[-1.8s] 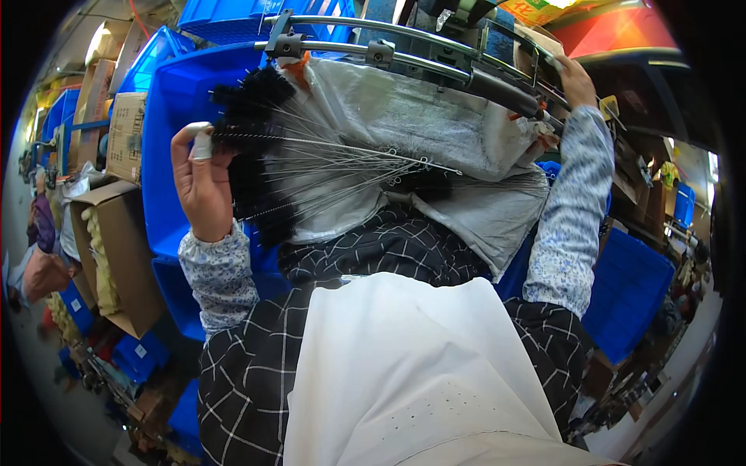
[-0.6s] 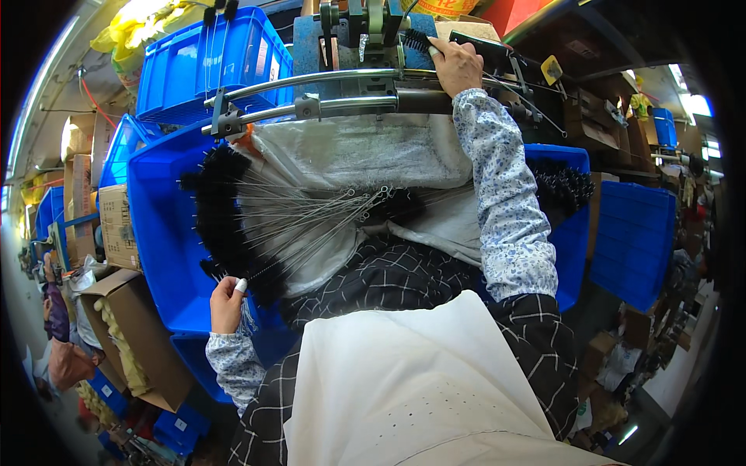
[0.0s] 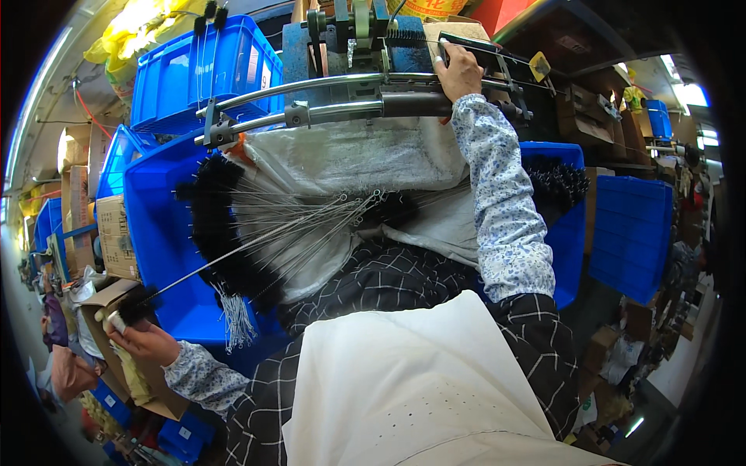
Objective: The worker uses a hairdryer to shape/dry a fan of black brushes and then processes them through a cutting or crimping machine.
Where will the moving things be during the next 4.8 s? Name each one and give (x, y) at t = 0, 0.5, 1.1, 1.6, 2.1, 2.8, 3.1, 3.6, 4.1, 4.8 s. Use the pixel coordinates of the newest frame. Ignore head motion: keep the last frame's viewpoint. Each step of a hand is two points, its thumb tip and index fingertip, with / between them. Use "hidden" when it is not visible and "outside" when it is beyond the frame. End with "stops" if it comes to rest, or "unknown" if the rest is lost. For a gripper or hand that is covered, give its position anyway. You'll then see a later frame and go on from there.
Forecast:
black wire-stem brush: (415, 38) (381, 39) (373, 39) (446, 36) hidden hidden hidden hidden hidden hidden
black wire-stem brush: (146, 299) (161, 290) (179, 269) (214, 233) (336, 200) (405, 46) (401, 38) (406, 39) (370, 39) (403, 41)
black wire-stem brush: hidden hidden hidden hidden hidden hidden (230, 260) (166, 273) (152, 292) (164, 272)
sliding machine carriage with dark handle and yellow end stop: (420, 104) (383, 105) (377, 102) (418, 103) (418, 103) (418, 103) (418, 103) (411, 105) (373, 105) (412, 104)
left hand: (122, 321)/(114, 313) (126, 319)/(120, 307) (138, 297)/(135, 281) (159, 257)/(155, 239) (297, 211)/(297, 203) (205, 259)/(206, 258) (206, 266)/(209, 266) (129, 303)/(124, 289) (120, 327)/(111, 314) (129, 302)/(121, 289)
right hand: (440, 58)/(446, 43) (409, 57)/(414, 39) (406, 57)/(409, 43) (472, 45)/(465, 38) (362, 207)/(355, 198) (417, 55)/(414, 43) (421, 47)/(414, 35) (430, 59)/(436, 42) (400, 57)/(405, 41) (431, 57)/(435, 45)

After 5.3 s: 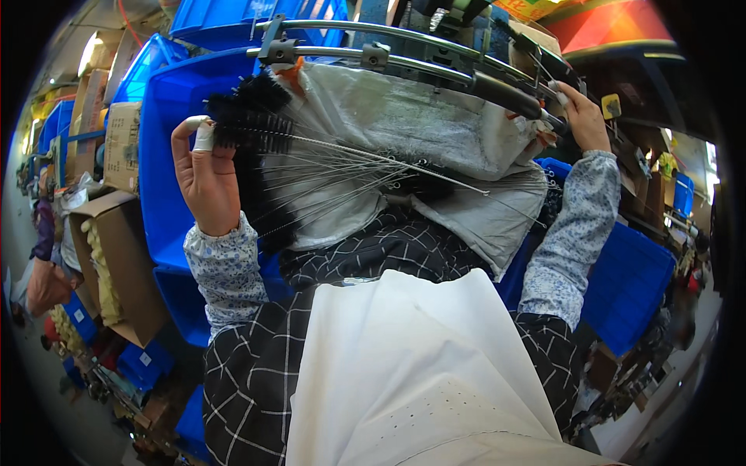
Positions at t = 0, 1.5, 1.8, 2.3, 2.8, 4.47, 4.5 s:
black wire-stem brush: (268, 133) (503, 37) (501, 37) (507, 33) (482, 21) (520, 36) (527, 40)
black wire-stem brush: hidden hidden (241, 139) (145, 144) (149, 165) (225, 116) (229, 115)
sliding machine carriage with dark handle and yellow end stop: (508, 97) (508, 97) (508, 97) (502, 95) (476, 83) (510, 96) (510, 96)
left hand: (200, 140)/(195, 120) (214, 128)/(214, 123) (208, 131)/(212, 129) (100, 162)/(100, 149) (100, 186)/(97, 170) (146, 126)/(149, 111) (152, 120)/(155, 106)
right hand: (562, 95)/(557, 82) (513, 49)/(512, 38) (514, 49)/(510, 37) (527, 64)/(539, 51) (504, 50)/(515, 37) (552, 55)/(553, 51) (553, 58)/(552, 54)

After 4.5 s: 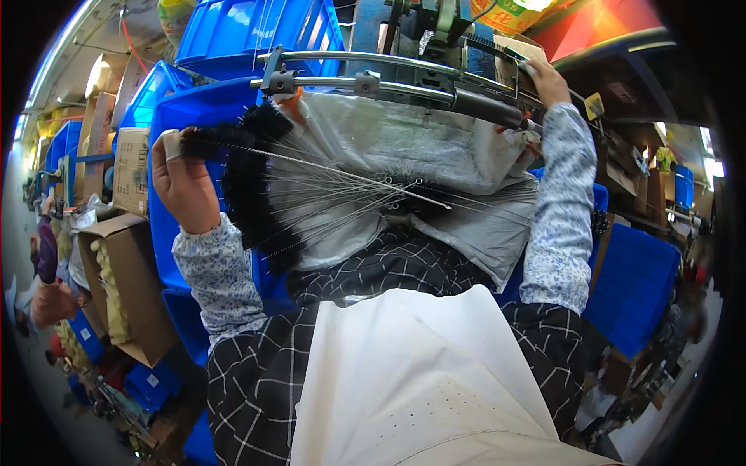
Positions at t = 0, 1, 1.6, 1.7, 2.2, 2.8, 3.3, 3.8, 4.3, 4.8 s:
black wire-stem brush: (233, 144) (477, 52) (471, 45) (481, 47) (462, 40) (428, 29) (452, 39) (511, 56) hidden hidden
black wire-stem brush: hidden (229, 140) (193, 141) (169, 146) (138, 180) (164, 163) (161, 168) (225, 123) (381, 150) (477, 51)
sliding machine carriage with dark handle and yellow end stop: (488, 108) (488, 108) (488, 108) (488, 108) (461, 100) (416, 91) (455, 100) (485, 108) stops
left hand: (164, 148)/(166, 135) (204, 129)/(205, 129) (150, 131)/(156, 126) (118, 147)/(124, 138) (85, 205)/(85, 190) (101, 179)/(107, 165) (107, 184)/(109, 168) (159, 126)/(162, 110) (346, 133)/(352, 128) (214, 162)/(213, 169)
right hand: (529, 66)/(529, 61) (486, 62)/(486, 52) (488, 55)/(481, 39) (498, 61)/(491, 41) (484, 64)/(491, 50) (452, 50)/(453, 38) (482, 63)/(489, 49) (532, 67)/(532, 64) (398, 160)/(388, 151) (486, 61)/(486, 51)

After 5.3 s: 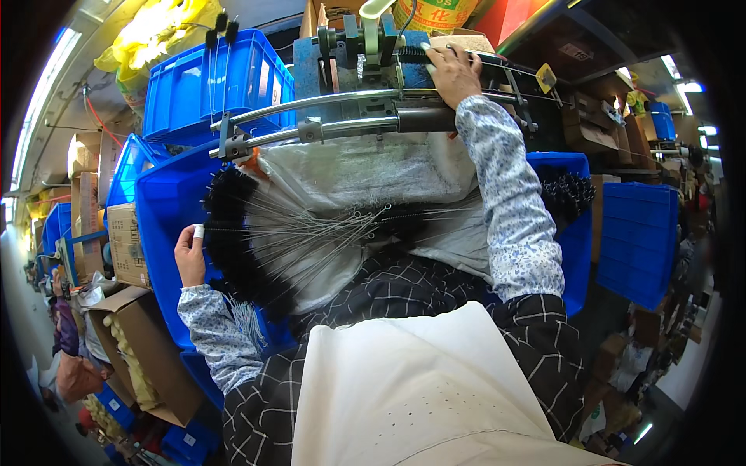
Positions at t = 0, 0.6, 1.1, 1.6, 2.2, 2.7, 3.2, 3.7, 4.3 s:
black wire-stem brush: (417, 55) (398, 55) (364, 54) (403, 54) (433, 155) hidden hidden hidden hidden
black wire-stem brush: (225, 232) (131, 261) (150, 252) (173, 233) (259, 180) (426, 64) (418, 61) (421, 55) (393, 55)
black wire-stem brush: hidden hidden hidden hidden hidden hidden (222, 246) (194, 233) (130, 280)
sliding machine carriage with dark handle and yellow end stop: (434, 120) (405, 120) (360, 123) (422, 117) (434, 118) (434, 118) (434, 118) (431, 119) (400, 120)
left hand: (198, 229)/(201, 227) (99, 285)/(95, 273) (118, 267)/(113, 256) (133, 249)/(131, 238) (207, 180)/(210, 167) (196, 229)/(188, 225) (195, 246)/(201, 250) (158, 232)/(164, 231) (99, 298)/(102, 283)
right hand: (435, 65)/(426, 46) (425, 73)/(430, 55) (390, 68)/(388, 59) (439, 71)/(441, 59) (484, 144)/(472, 129) (441, 72)/(439, 59) (434, 71)/(428, 58) (449, 75)/(457, 58) (423, 73)/(426, 55)

